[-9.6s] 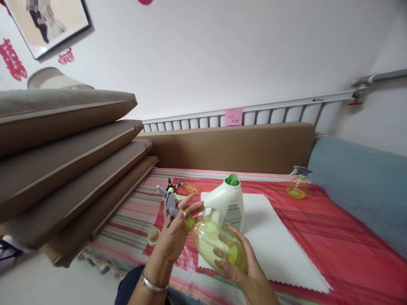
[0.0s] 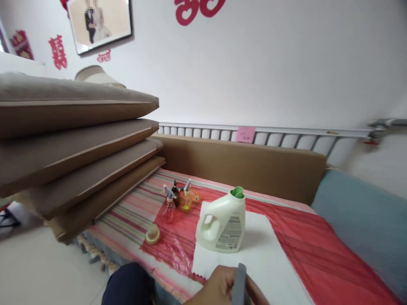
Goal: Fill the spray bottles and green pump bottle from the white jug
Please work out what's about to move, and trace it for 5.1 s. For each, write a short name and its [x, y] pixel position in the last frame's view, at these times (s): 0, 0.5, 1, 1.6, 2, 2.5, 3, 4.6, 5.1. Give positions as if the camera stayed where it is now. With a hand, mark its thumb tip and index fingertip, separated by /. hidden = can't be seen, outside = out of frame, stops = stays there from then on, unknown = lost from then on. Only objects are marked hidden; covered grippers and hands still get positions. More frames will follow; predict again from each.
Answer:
ribbed yellow spray bottle: hidden [239, 298] outside outside outside [234, 300] outside hidden [315, 216]
grey and green trigger spray head: [240, 284] [207, 267] [196, 256] [194, 246] [199, 250] [189, 244] [195, 251] [213, 214] [222, 221]
white jug with green spout: [223, 224] [223, 224] [223, 224] [223, 224] [223, 224] [223, 224] [223, 224] [229, 223] [236, 227]
left hand: outside/[265, 299] [234, 268]/[230, 287] [221, 250]/[220, 269] [223, 242]/[223, 262] [224, 246]/[225, 266] [211, 233]/[214, 252] [218, 240]/[219, 262] [212, 214]/[220, 204] [215, 216]/[226, 205]

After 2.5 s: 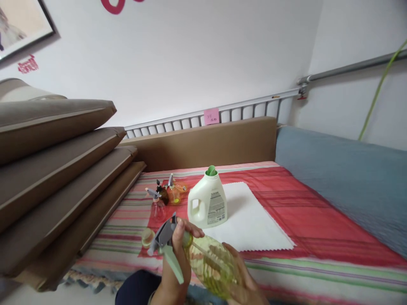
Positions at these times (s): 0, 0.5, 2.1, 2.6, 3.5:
ribbed yellow spray bottle: [214, 265] [217, 275] hidden [268, 171] [260, 166]
grey and green trigger spray head: [165, 237] [170, 242] [196, 199] [206, 202] [207, 203]
white jug with green spout: [209, 201] [209, 201] [210, 202] [217, 203] [217, 201]
left hand: [183, 219]/[190, 234] [189, 223]/[195, 241] [195, 200]/[200, 188] [198, 200]/[206, 187] [200, 198]/[207, 186]
right hand: [237, 284]/[221, 244] [240, 269]/[213, 257] unknown

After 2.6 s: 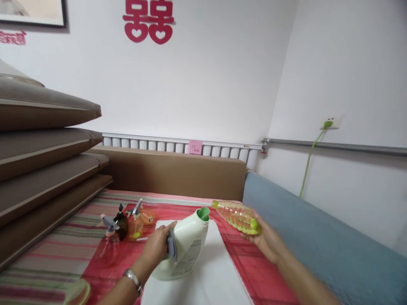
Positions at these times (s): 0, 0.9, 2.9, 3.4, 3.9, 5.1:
ribbed yellow spray bottle: [238, 217] [233, 211] [223, 245] [195, 298] outside outside
grey and green trigger spray head: [172, 244] [173, 245] [158, 245] [153, 286] [101, 258] outside
white jug with green spout: [184, 247] [185, 245] [176, 247] [175, 242] stops
left hand: [163, 240]/[176, 223] [166, 237]/[177, 222] [158, 241]/[165, 230] [169, 276]/[168, 254] [126, 239]/[132, 222] outside
right hand: [249, 211]/[243, 211] [237, 199]/[236, 200] [235, 245]/[222, 244] [212, 289]/[196, 286] outside/[200, 302] unknown

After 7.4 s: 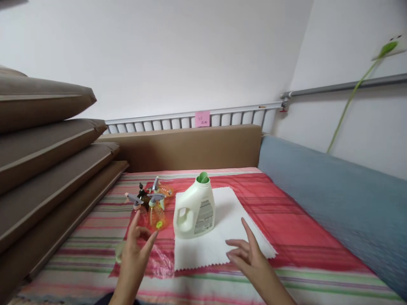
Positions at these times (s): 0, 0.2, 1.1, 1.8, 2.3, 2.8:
left hand: [154, 232]/[136, 212] [155, 230]/[133, 205] [155, 197]/[141, 180] [149, 206]/[140, 186] [144, 200]/[146, 199] [116, 203]/[127, 225]
right hand: [231, 248]/[242, 223] [232, 240]/[250, 210] [225, 207]/[235, 183] [206, 209]/[219, 187] [195, 206]/[209, 189] [216, 194]/[224, 214]

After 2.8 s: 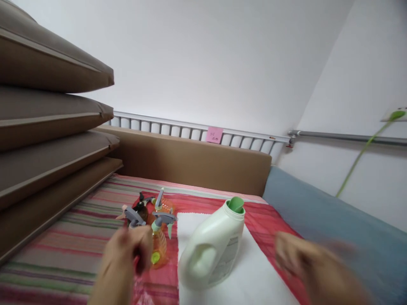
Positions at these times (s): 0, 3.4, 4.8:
ribbed yellow spray bottle: [157, 248] hidden [167, 237]
grey and green trigger spray head: [163, 221] [158, 271] [156, 274]
white jug with green spout: [213, 249] [213, 249] [221, 260]
left hand: [132, 231]/[138, 277] [152, 273]/[152, 258] [173, 242]/[161, 218]

